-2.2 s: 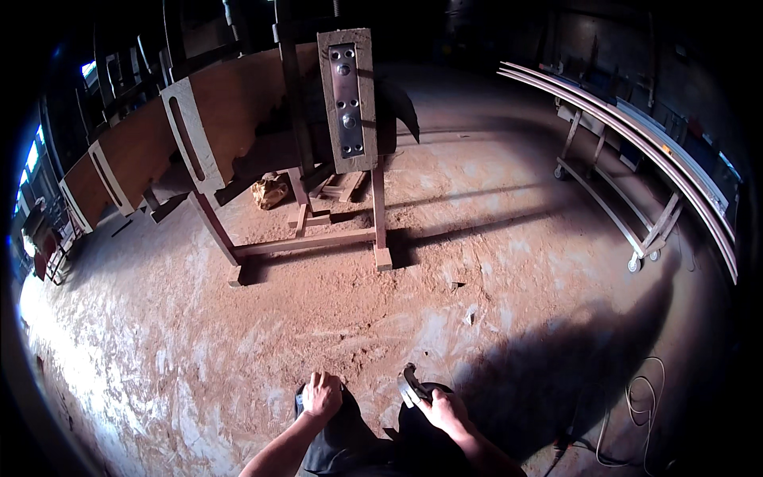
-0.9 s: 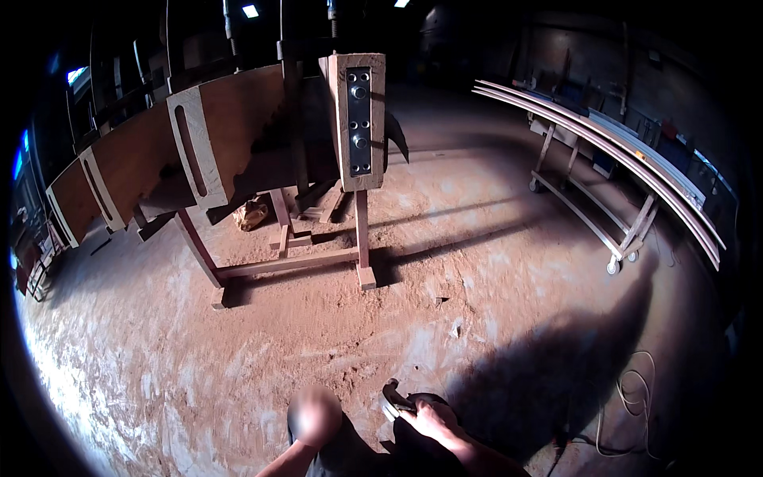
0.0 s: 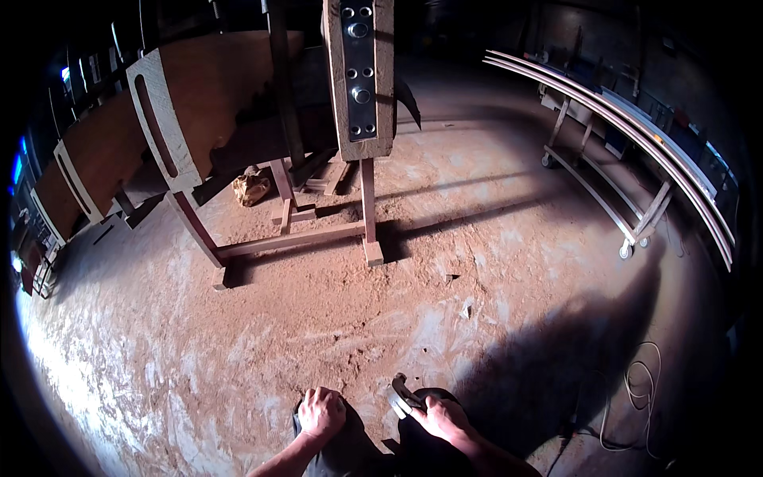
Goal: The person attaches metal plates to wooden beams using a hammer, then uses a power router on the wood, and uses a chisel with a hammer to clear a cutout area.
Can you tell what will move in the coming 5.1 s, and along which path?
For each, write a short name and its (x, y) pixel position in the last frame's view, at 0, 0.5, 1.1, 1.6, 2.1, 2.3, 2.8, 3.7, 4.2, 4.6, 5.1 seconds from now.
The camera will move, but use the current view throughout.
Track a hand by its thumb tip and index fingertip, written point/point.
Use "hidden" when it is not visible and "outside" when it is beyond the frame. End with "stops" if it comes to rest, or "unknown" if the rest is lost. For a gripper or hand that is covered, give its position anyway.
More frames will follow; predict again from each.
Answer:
claw hammer with dark handle: (412, 401) (409, 388) (404, 385) (407, 388) (410, 386) (409, 386) (406, 388) (534, 251) outside outside (564, 95)
left hand: (337, 403)/(337, 399) (337, 399)/(332, 396) (330, 389)/(326, 386) (332, 392)/(327, 389) (330, 390)/(325, 390) (329, 391)/(325, 390) (323, 393)/(319, 392) (326, 393)/(321, 391) (323, 389)/(319, 389) stops
right hand: (409, 413)/(430, 408) (406, 402)/(423, 393) (395, 392)/(416, 391) (399, 397)/(420, 396) (401, 397)/(421, 392) (399, 396)/(418, 391) (400, 403)/(414, 394) (529, 246)/(531, 257) outside/(501, 17) outside/(491, 12) (525, 107)/(517, 86)

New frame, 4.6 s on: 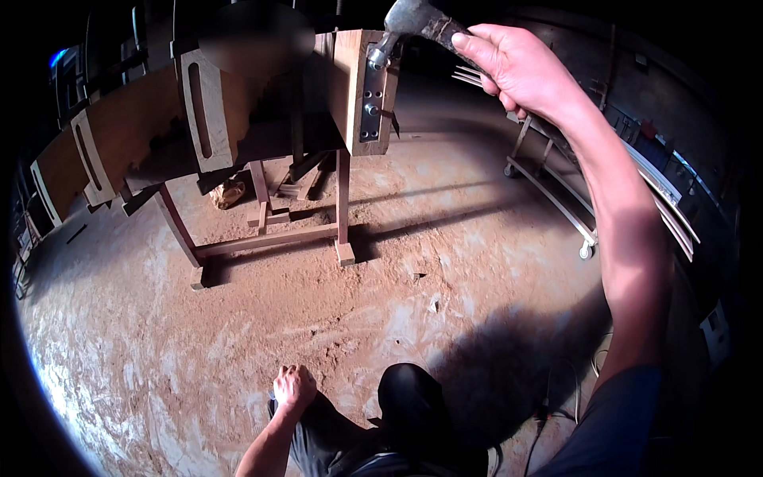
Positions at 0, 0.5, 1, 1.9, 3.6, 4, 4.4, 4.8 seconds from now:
claw hammer with dark handle: (465, 45) (511, 117) (412, 221) (384, 219) (397, 446) (447, 464) (549, 443) (594, 437)
slotted metal plate: hidden hidden hidden hidden (313, 195) (273, 421) outside (156, 476)
left hand: (309, 377)/(303, 377) (304, 378)/(299, 378) (302, 384)/(297, 380) (301, 380)/(296, 376) (314, 238)/(310, 223) outside outside outside
right hand: (455, 33)/(467, 57) (483, 123)/(479, 108) (389, 218)/(401, 205) (371, 229)/(374, 221) (397, 440)/(416, 436) (457, 467)/(472, 460) (560, 450)/(574, 445) (592, 450)/(604, 448)

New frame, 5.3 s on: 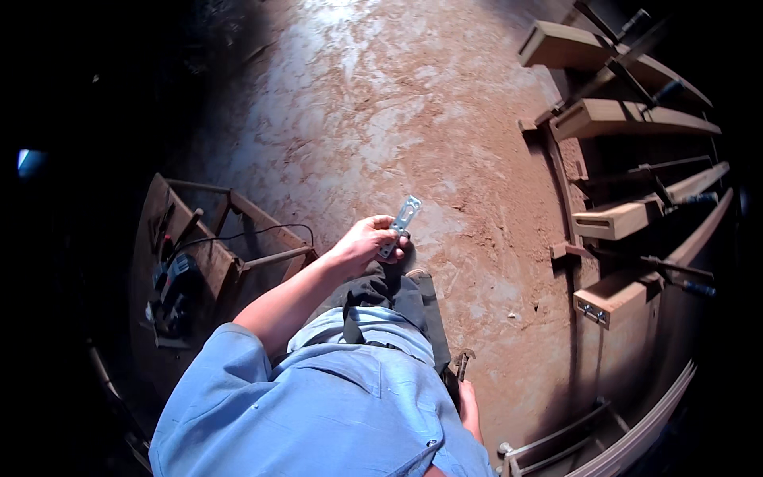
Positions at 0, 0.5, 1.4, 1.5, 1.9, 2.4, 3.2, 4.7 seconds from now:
claw hammer with dark handle: (461, 374) (443, 338) (397, 247) (391, 235) (198, 171) (168, 189) (168, 201) (168, 201)
slotted metal plate: (399, 227) (309, 279) (213, 284) stops
left hand: (399, 231)/(403, 226) (337, 271)/(340, 273) (244, 285)/(247, 285) (240, 285)/(246, 286) (261, 306)/(269, 308) (349, 304)/(357, 304) (320, 296)/(327, 297) (283, 279)/(288, 282)
right hand: (457, 381)/(451, 384) (483, 344)/(492, 349) (438, 273)/(452, 278) (415, 247)/(429, 249) (244, 181)/(252, 174) (187, 192)/(195, 183) (280, 144)/(288, 143) (298, 124)/(308, 128)

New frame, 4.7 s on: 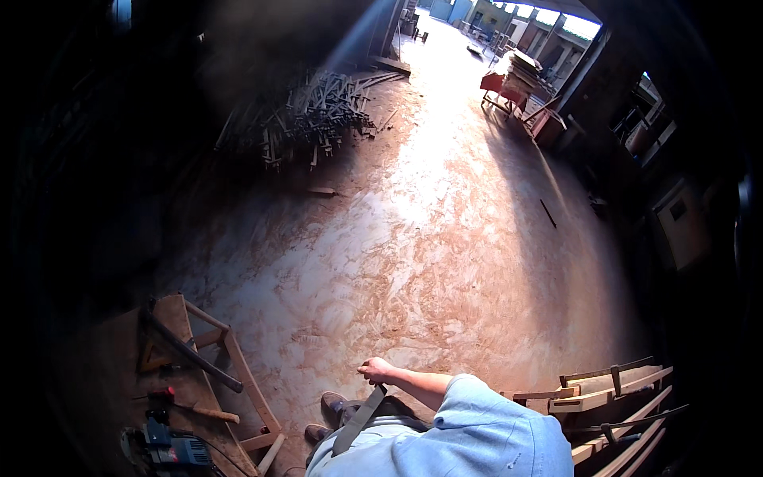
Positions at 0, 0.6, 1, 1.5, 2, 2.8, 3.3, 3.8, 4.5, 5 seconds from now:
blue power router: (169, 448) (169, 448) (169, 448) (178, 450) (177, 447) outside outside outside outside outside
left hand: outside outside outside outside outside outside (451, 464)/(438, 461) (450, 468)/(437, 469) (462, 472)/(444, 472) (464, 472)/(453, 470)
right hand: (358, 370)/(361, 374) (356, 355)/(358, 357) (186, 370)/(193, 373) (148, 404)/(159, 410) (144, 406)/(157, 411) outside outside outside outside outside

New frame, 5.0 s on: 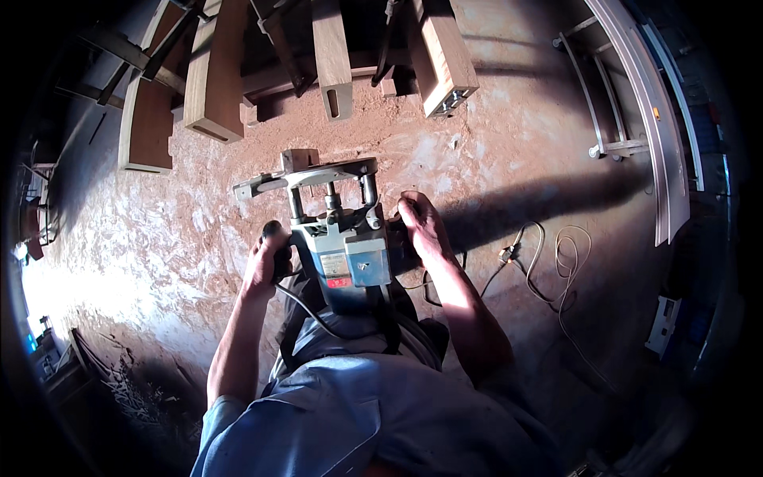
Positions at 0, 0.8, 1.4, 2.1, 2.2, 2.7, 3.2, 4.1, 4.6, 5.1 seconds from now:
blue power router: (341, 244) (343, 235) (338, 226) (333, 218) stops
left hand: (279, 234)/(285, 243) (282, 226)/(288, 234) (278, 216)/(284, 226) (276, 210)/(280, 217) (275, 209)/(280, 217) (276, 208)/(281, 216) (277, 207)/(282, 216) (278, 208)/(283, 216) stops
right hand: (399, 201)/(399, 197) (400, 192)/(401, 184) (392, 179)/(396, 175) (383, 174)/(397, 166) (384, 174)/(397, 167) stops

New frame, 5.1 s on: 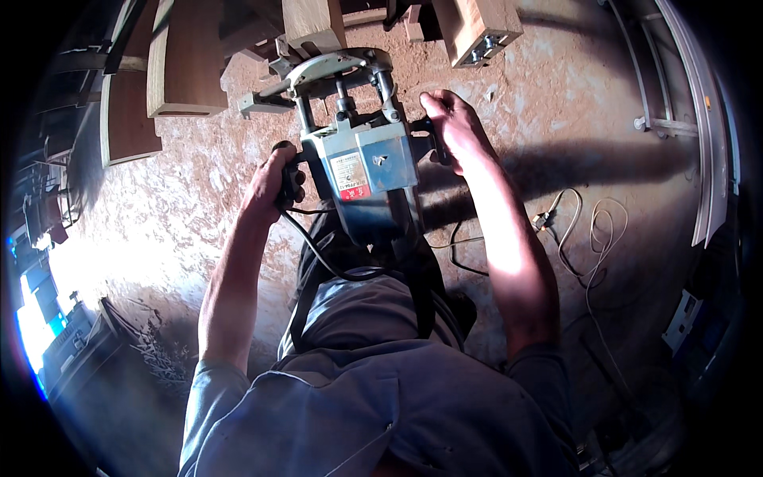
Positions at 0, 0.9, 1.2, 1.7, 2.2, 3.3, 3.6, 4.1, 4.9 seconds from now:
left hand: (290, 149)/(297, 160) (288, 149)/(295, 161) (286, 147)/(292, 161) (286, 146)/(292, 160) (284, 144)/(290, 159) (284, 146)/(288, 160) (281, 146)/(285, 161) (278, 144)/(285, 159) (273, 139)/(280, 156)

